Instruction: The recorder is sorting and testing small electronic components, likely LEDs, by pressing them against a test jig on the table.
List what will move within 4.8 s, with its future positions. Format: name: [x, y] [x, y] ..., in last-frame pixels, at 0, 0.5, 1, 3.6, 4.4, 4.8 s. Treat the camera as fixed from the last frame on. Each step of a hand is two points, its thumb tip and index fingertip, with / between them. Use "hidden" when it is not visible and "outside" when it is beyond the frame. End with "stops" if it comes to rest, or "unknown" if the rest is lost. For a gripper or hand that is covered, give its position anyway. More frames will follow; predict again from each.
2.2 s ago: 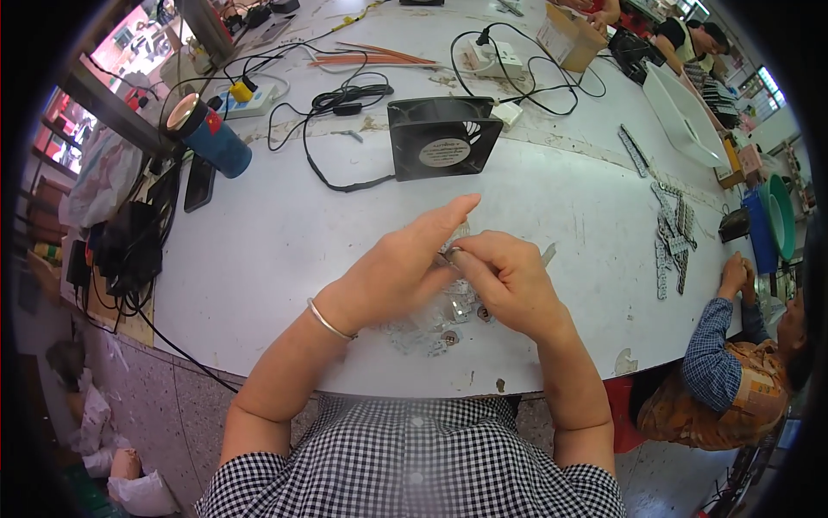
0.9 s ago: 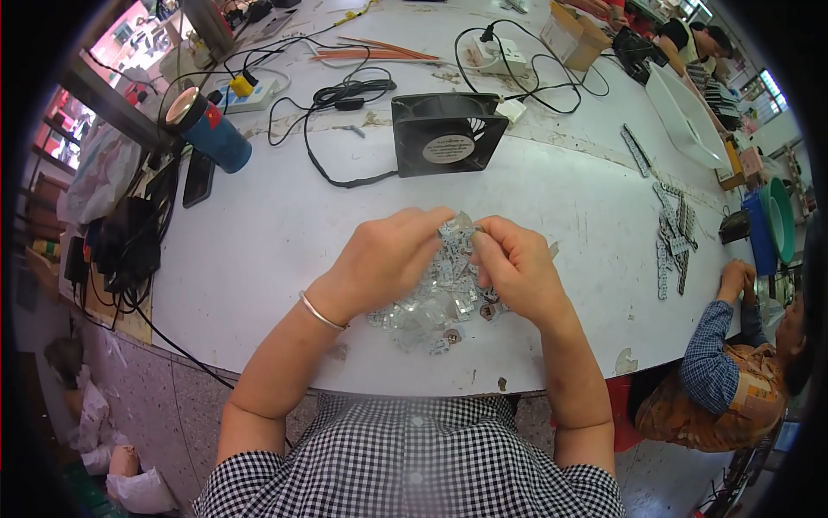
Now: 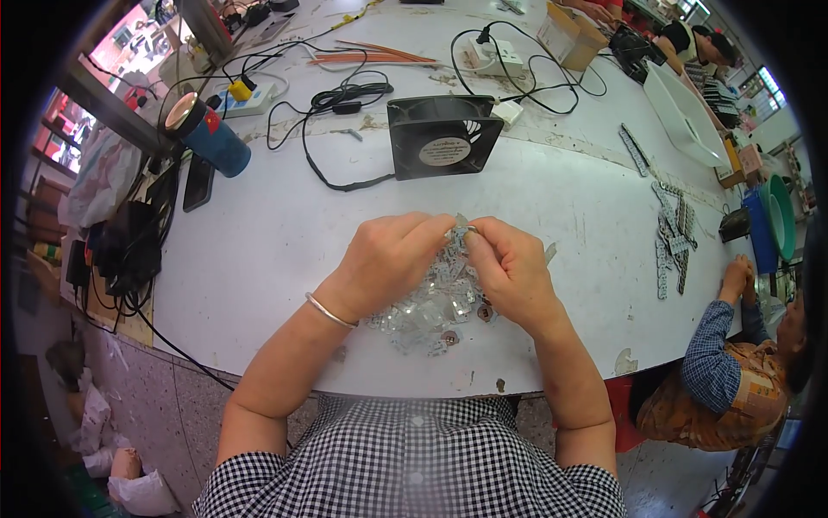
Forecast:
left hand: [437, 243]/[448, 224] [439, 235]/[444, 224] [447, 245]/[449, 229] [437, 246]/[448, 229] [446, 249]/[449, 234] [448, 264]/[463, 215]

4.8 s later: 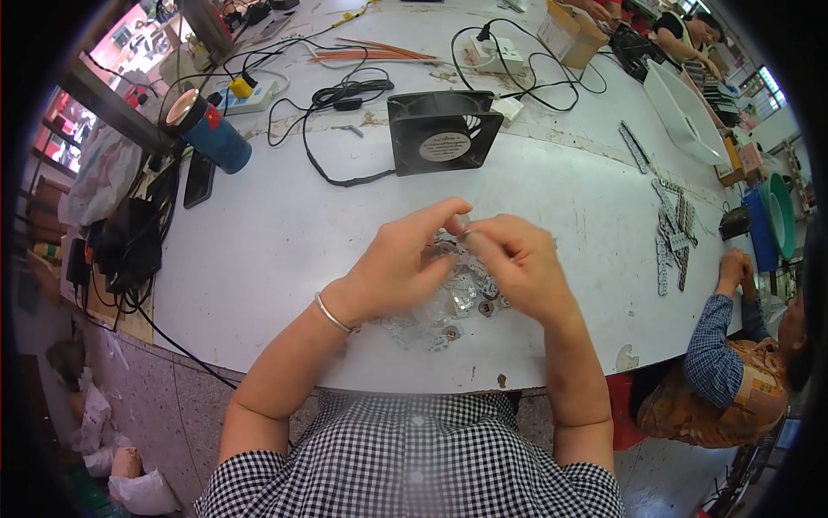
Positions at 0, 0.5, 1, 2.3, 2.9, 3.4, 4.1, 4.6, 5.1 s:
coin cell battery: [468, 233] [452, 252] [466, 253] [473, 227] [479, 221] [477, 221] [475, 227] [454, 248] [467, 249]
short white LED circuit board strip: [446, 242] [441, 250] [455, 262] [459, 234] [460, 233] [466, 230] [448, 238] [445, 254] [455, 259]
left hand: [449, 259]/[464, 210] [441, 271]/[469, 213] [436, 283]/[439, 275] [439, 240]/[448, 222] [452, 246]/[449, 226] [451, 243]/[451, 226] [435, 246]/[466, 208] [434, 270]/[477, 217] [442, 271]/[439, 275]
right hand: [480, 232]/[472, 226] [456, 263]/[448, 253] [468, 266]/[455, 269] [472, 235]/[464, 235] [477, 229]/[465, 231] [476, 227]/[464, 232] [488, 228]/[480, 227] [458, 258]/[458, 263] [470, 258]/[460, 266]

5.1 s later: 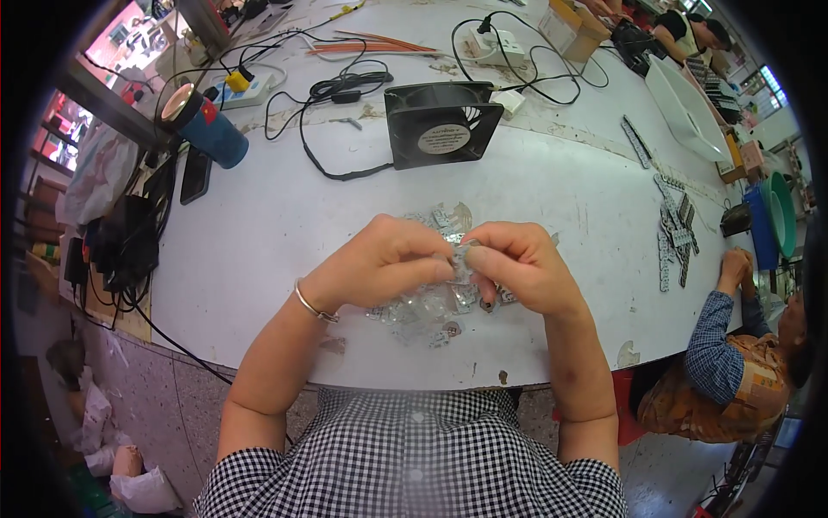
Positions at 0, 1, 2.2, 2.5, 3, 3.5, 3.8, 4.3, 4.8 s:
coin cell battery: [470, 243] [470, 226] [465, 202] [463, 195] [462, 196] [466, 194] [472, 196] [490, 210] [458, 229]
short white LED circuit board strip: [457, 254] [457, 232] [453, 212] [448, 209] [448, 208] [452, 206] [461, 206] [456, 225] [446, 235]
left hand: [444, 266]/[440, 271] [438, 240]/[449, 217] [433, 212]/[446, 192] [430, 207]/[440, 186] unknown
right hand: [473, 253]/[462, 261] [470, 234]/[461, 236] [465, 209]/[462, 210] [463, 204]/[462, 202] [461, 202]/[461, 201] [464, 201]/[461, 201] [469, 202]/[460, 210] [498, 214]/[488, 210] [462, 243]/[458, 244]

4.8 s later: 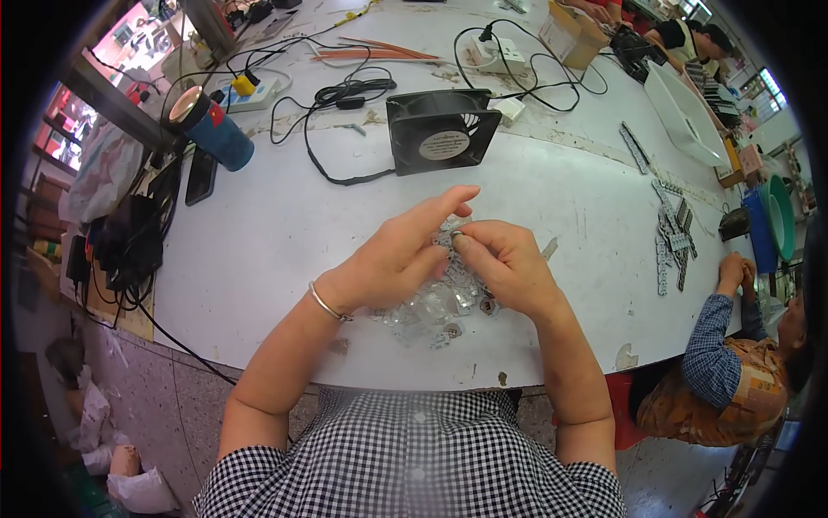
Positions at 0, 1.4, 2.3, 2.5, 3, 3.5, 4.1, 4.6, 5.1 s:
coin cell battery: [458, 233] [467, 221] [468, 210] [473, 208] hidden hidden [563, 256] [478, 251] [497, 246]
short white LED circuit board strip: [446, 238] [457, 230] [457, 222] [461, 221] hidden hidden hidden hidden hidden
long white LED circuit board strip: [661, 267] [661, 267] [661, 267] [661, 267] [661, 267] [606, 241] [550, 223] [436, 226] [381, 200]
left hand: [434, 253]/[472, 187] [439, 237]/[450, 217] [438, 228]/[442, 215] [440, 232]/[446, 219] [439, 254]/[441, 247] [443, 255]/[445, 249] [444, 249]/[452, 232] [436, 224]/[447, 198] [393, 180]/[414, 177]
right hand: [462, 246]/[458, 248] [469, 228]/[470, 231] [468, 215]/[469, 224] [472, 213]/[469, 225] [591, 208]/[591, 208] [609, 273]/[610, 276] [569, 254]/[559, 262] [476, 259]/[467, 258] [505, 242]/[485, 245]

